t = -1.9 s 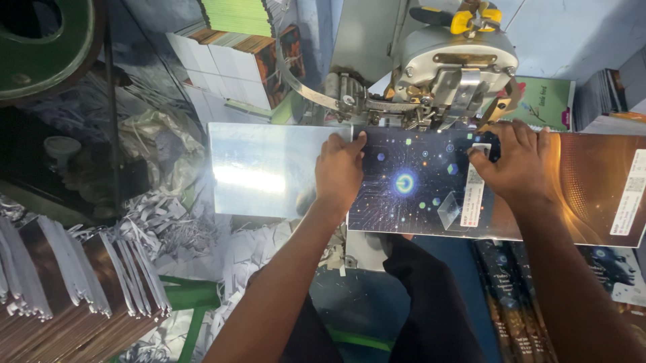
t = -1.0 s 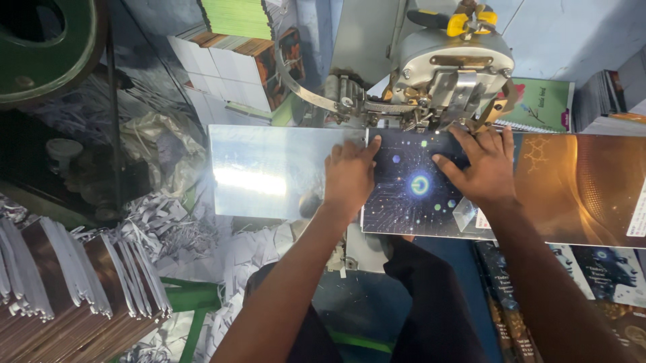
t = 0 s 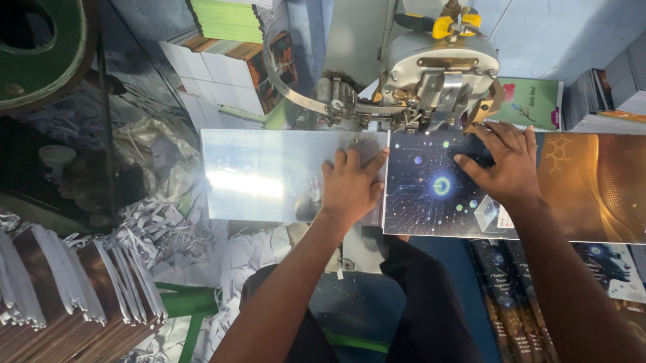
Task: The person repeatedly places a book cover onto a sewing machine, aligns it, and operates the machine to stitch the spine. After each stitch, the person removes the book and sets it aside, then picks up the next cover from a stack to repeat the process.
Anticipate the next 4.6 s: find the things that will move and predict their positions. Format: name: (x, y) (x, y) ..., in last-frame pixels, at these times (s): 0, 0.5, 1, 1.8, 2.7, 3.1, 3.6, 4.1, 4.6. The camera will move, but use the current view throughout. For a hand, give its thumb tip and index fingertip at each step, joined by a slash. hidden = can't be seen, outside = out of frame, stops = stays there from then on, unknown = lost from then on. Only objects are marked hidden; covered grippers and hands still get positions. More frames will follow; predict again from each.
long blue and brown booklet: (533, 187) (532, 186) (537, 187) (621, 226) outside outside (591, 310) (585, 294) (585, 294)
right hand: (459, 163)/(473, 130) (463, 169)/(476, 129) (542, 173)/(524, 130) outside outside outside (587, 280)/(614, 263) (539, 195)/(559, 173) (427, 185)/(429, 163)

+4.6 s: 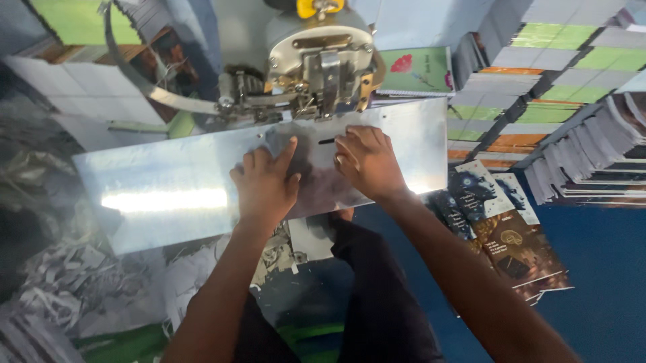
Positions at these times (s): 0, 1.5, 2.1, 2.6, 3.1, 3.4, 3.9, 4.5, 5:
left hand: (296, 180)/(292, 141) outside outside outside outside outside (53, 318)/(21, 286) outside outside
right hand: (341, 163)/(338, 141) (307, 158)/(301, 130) (310, 159)/(305, 131) (308, 162)/(305, 133) (273, 176)/(277, 148) (149, 237)/(154, 208) (42, 253)/(39, 262) (86, 256)/(81, 242) (45, 293)/(41, 237)

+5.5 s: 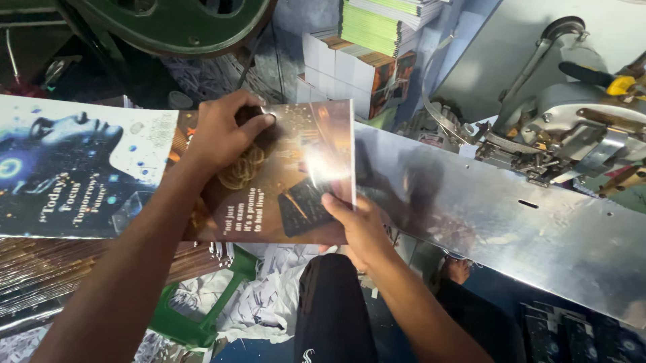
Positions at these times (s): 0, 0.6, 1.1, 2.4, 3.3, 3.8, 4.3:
long blue and brown booklet: (164, 175) (295, 191) (324, 189) (294, 169) (243, 107) (293, 133) (326, 154)
left hand: (271, 118)/(261, 104) (204, 116)/(167, 106) (177, 135)/(172, 127) (120, 56)/(119, 35) (149, 57)/(152, 45) (182, 64)/(187, 55) (226, 83)/(230, 76)
right hand: (327, 199)/(322, 192) (443, 245)/(434, 238) (463, 260)/(449, 253) (472, 259)/(457, 251) (404, 186)/(400, 194) (430, 163)/(424, 168) (459, 175)/(467, 190)

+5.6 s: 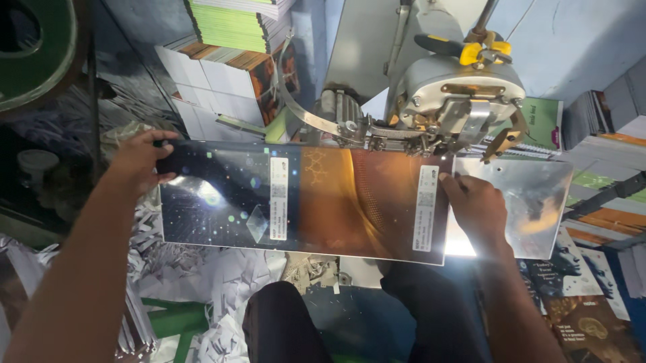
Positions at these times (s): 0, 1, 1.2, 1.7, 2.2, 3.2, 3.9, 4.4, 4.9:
long blue and brown booklet: (301, 200) (311, 201) (312, 202) (334, 201) (351, 203) (387, 205) (399, 204) (432, 208) (456, 210)
left hand: (172, 149)/(175, 137) (185, 149)/(188, 139) (187, 152)/(189, 142) (209, 149)/(212, 132) (229, 155)/(228, 137) (265, 157)/(262, 143) (275, 165)/(255, 135) (301, 178)/(294, 157) (323, 182)/(319, 161)
right hand: (444, 176)/(451, 196) (454, 186)/(457, 155) (456, 188)/(459, 156) (477, 188)/(484, 159) (493, 189)/(499, 157) (534, 187)/(540, 157) (520, 171)/(535, 158) (453, 178)/(465, 150) (477, 179)/(490, 156)

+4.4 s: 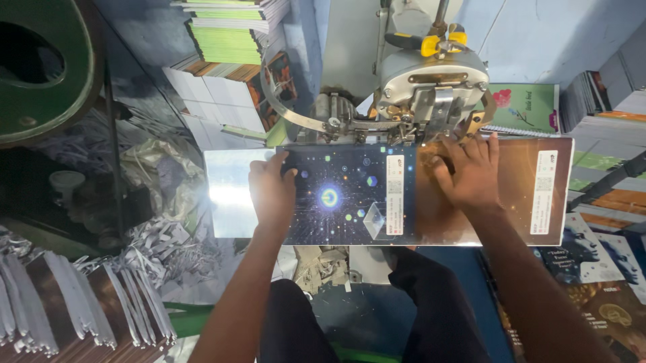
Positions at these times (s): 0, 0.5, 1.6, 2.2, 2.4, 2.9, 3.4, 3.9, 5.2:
long blue and brown booklet: (416, 194) (439, 193) (467, 193) (482, 192) (483, 191) (503, 194) (513, 192) (521, 191) (538, 193)
left hand: (291, 174)/(283, 154) (313, 176)/(307, 156) (337, 178)/(337, 156) (355, 178)/(354, 156) (356, 178)/(356, 156) (370, 186)/(374, 160) (379, 187)/(381, 159) (387, 188)/(390, 161) (393, 193)/(394, 163)
right hand: (435, 163)/(445, 136) (460, 163)/(471, 140) (428, 162)/(441, 138) (448, 162)/(465, 141) (442, 159)/(464, 141) (431, 169)/(444, 138) (444, 168)/(459, 144) (452, 168)/(467, 139) (536, 178)/(518, 135)

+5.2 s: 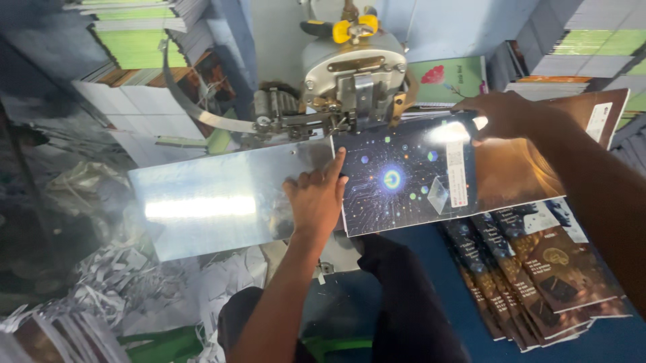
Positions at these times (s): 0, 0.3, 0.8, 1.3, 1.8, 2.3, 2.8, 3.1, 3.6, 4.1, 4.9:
long blue and brown booklet: (476, 161) (513, 161) (617, 198) outside (557, 260) (525, 258) stops
left hand: (345, 181)/(341, 151) (345, 185)/(335, 153) (343, 187)/(335, 154) (340, 185)/(329, 154) (339, 187)/(329, 154) (339, 187)/(329, 154) (338, 186)/(329, 152) (340, 186)/(320, 155) (296, 192)/(300, 194) (259, 208)/(251, 192) (24, 322)/outside
right hand: (475, 145)/(455, 107) (511, 142)/(501, 114) (635, 196)/(637, 179) outside (560, 260)/(566, 231) (559, 214)/(601, 177) (462, 165)/(477, 141) (398, 167)/(404, 148) (315, 168)/(317, 166) (296, 172)/(295, 164) (289, 176)/(293, 174)

